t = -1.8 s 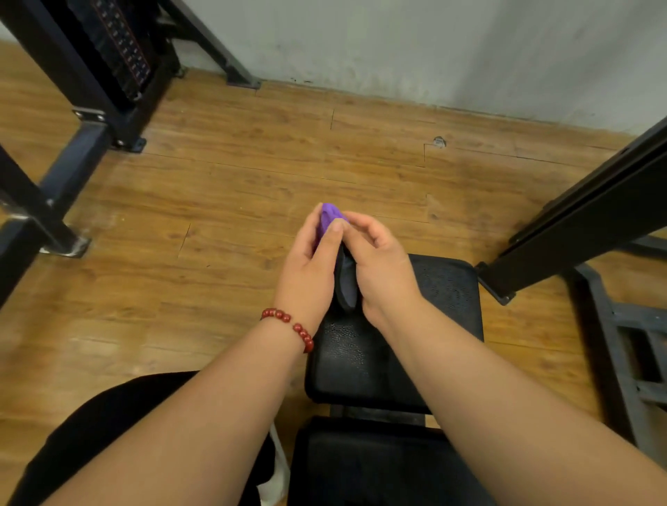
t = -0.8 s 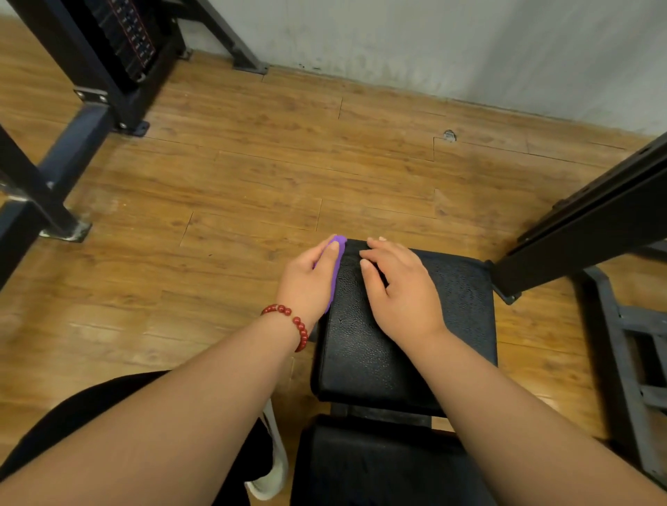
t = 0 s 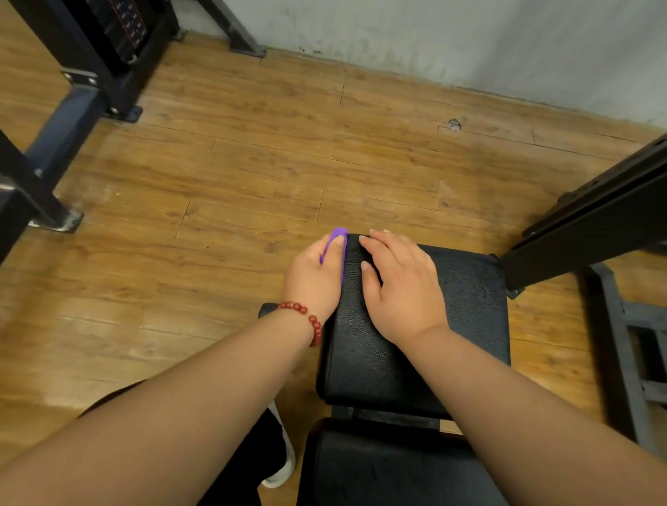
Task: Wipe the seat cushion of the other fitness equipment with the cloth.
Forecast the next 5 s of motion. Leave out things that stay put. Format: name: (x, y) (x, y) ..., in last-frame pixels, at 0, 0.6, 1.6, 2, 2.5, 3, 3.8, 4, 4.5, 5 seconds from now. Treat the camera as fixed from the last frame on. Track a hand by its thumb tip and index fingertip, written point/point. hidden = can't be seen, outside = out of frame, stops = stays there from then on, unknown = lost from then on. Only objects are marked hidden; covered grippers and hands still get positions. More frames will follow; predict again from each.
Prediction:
purple and dark gray cloth: (339, 245) (333, 284) (330, 275) (334, 247) (332, 254) (332, 271) (325, 291) (325, 298) (325, 273) (332, 276)
left hand: (340, 237)/(345, 233) (330, 259)/(345, 277) (334, 241)/(348, 256) (331, 244)/(337, 250) (331, 248)/(340, 260) (327, 259)/(334, 286) (324, 273)/(343, 286) (324, 265)/(345, 284) (324, 266)/(342, 289) (333, 271)/(342, 294)
right hand: (367, 261)/(363, 243) (363, 261)/(359, 242) (365, 260)/(359, 240) (366, 262)/(359, 242) (364, 266)/(360, 244) (363, 290)/(362, 258) (362, 288)/(360, 259) (362, 289)/(360, 259) (363, 288)/(359, 259) (364, 309)/(361, 277)

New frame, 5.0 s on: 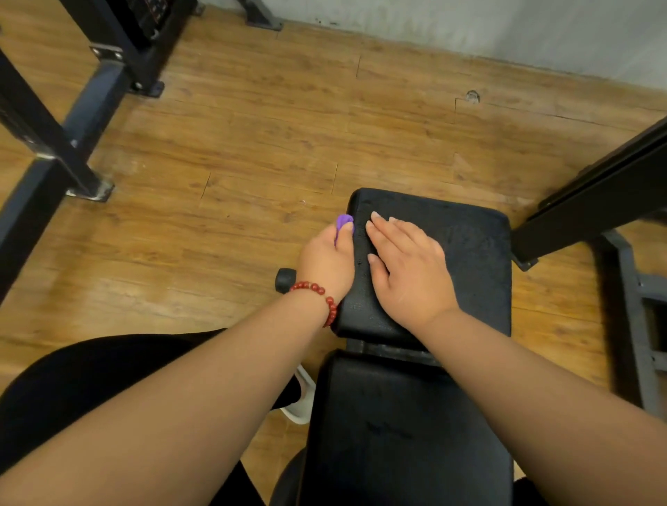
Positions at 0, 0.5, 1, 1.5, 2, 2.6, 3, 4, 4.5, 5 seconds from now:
purple and dark gray cloth: (344, 224) (341, 248) (337, 292) (331, 276) (337, 291) (395, 258) (392, 251) (397, 250) (395, 259) (518, 423)
left hand: (345, 218)/(353, 242) (340, 248)/(344, 277) (322, 271)/(335, 294) (318, 270)/(327, 276) (329, 279)/(333, 304) (408, 268)/(395, 246) (413, 262)/(406, 235) (408, 255)/(407, 235) (407, 266)/(402, 248) (502, 471)/(549, 422)
right hand: (373, 252)/(371, 226) (378, 265)/(373, 241) (380, 275)/(375, 248) (381, 276)/(375, 252) (389, 283)/(387, 251) (432, 278)/(435, 248) (435, 267)/(437, 237) (435, 262)/(431, 232) (440, 263)/(434, 234) (604, 469)/(562, 415)

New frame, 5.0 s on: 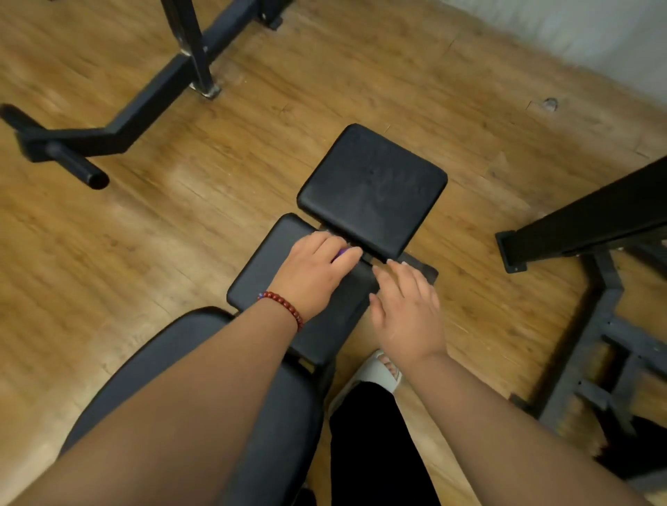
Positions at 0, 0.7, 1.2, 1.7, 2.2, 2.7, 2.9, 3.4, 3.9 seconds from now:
right hand: (376, 294)/(379, 274) outside unknown

